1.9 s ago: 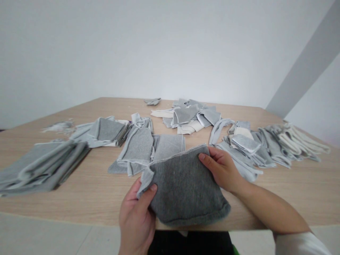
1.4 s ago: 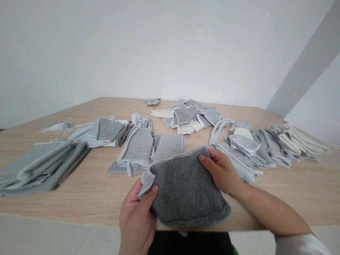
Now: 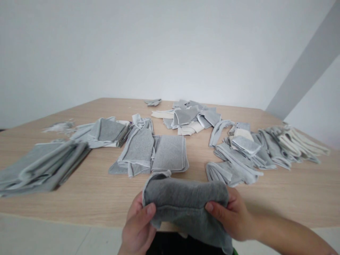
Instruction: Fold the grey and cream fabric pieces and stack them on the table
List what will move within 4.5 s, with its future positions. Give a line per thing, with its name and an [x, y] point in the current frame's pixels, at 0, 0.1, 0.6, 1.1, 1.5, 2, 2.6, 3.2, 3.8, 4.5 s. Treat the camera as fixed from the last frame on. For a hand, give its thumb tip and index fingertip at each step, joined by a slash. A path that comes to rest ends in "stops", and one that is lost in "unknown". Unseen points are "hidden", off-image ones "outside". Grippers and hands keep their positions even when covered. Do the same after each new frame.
dark grey fabric piece: [188, 204] [189, 203] [190, 199] [187, 194] [183, 189] [185, 200] [186, 209] [187, 202] [187, 195] [190, 202]
left hand: [155, 201]/[161, 189] [158, 205]/[163, 190] [159, 212]/[165, 193] [168, 213]/[166, 196] [165, 207]/[164, 201] [167, 207]/[149, 183] [165, 202]/[166, 199] [166, 201]/[167, 201] [163, 190]/[154, 181] [176, 200]/[176, 199]
right hand: [206, 206]/[193, 207] [208, 204]/[197, 206] [211, 202]/[202, 207] [211, 207]/[201, 202] [212, 197]/[205, 197] [217, 194]/[215, 196] [210, 205]/[200, 185] [210, 176]/[213, 160] [211, 173]/[216, 157] [212, 176]/[211, 154]

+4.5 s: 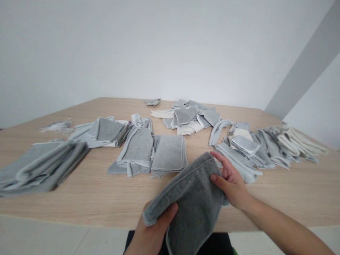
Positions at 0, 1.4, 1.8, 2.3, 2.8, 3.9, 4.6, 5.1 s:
dark grey fabric piece: [190, 201] [187, 192] [190, 188] [181, 138] [173, 148] [169, 152] [176, 151] [175, 153]
left hand: [176, 200]/[176, 199] [175, 218]/[171, 203] [184, 213]/[180, 195] [200, 209]/[193, 190] [201, 213]/[197, 196] [203, 212]/[200, 199] stops
right hand: [212, 176]/[211, 153] [207, 217]/[186, 190] [196, 189]/[188, 184] [186, 138]/[186, 133] [177, 148]/[177, 144] [175, 153]/[175, 148] [184, 151]/[182, 149] [181, 158]/[180, 155]

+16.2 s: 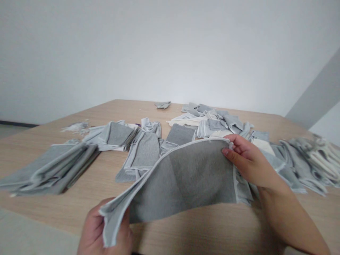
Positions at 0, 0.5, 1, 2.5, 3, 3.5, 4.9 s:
grey fabric piece with white edging: [178, 181] [172, 196] [180, 193] [169, 192] [188, 210] [198, 202] [175, 186]
right hand: [223, 150]/[221, 145] [197, 173]/[203, 171] [184, 191]/[190, 192] [184, 190]/[175, 172] unknown

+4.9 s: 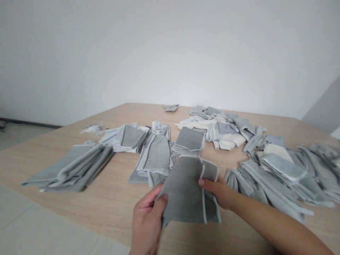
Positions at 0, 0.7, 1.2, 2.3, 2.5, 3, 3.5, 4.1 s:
grey fabric piece with white edging: [189, 190] [191, 182] [191, 185] [196, 161] [182, 148] [155, 155] [154, 155] [157, 154]
left hand: [169, 194]/[167, 183] [182, 197]/[176, 183] [179, 196]/[179, 192] [194, 218]/[191, 197] [197, 217]/[192, 197] stops

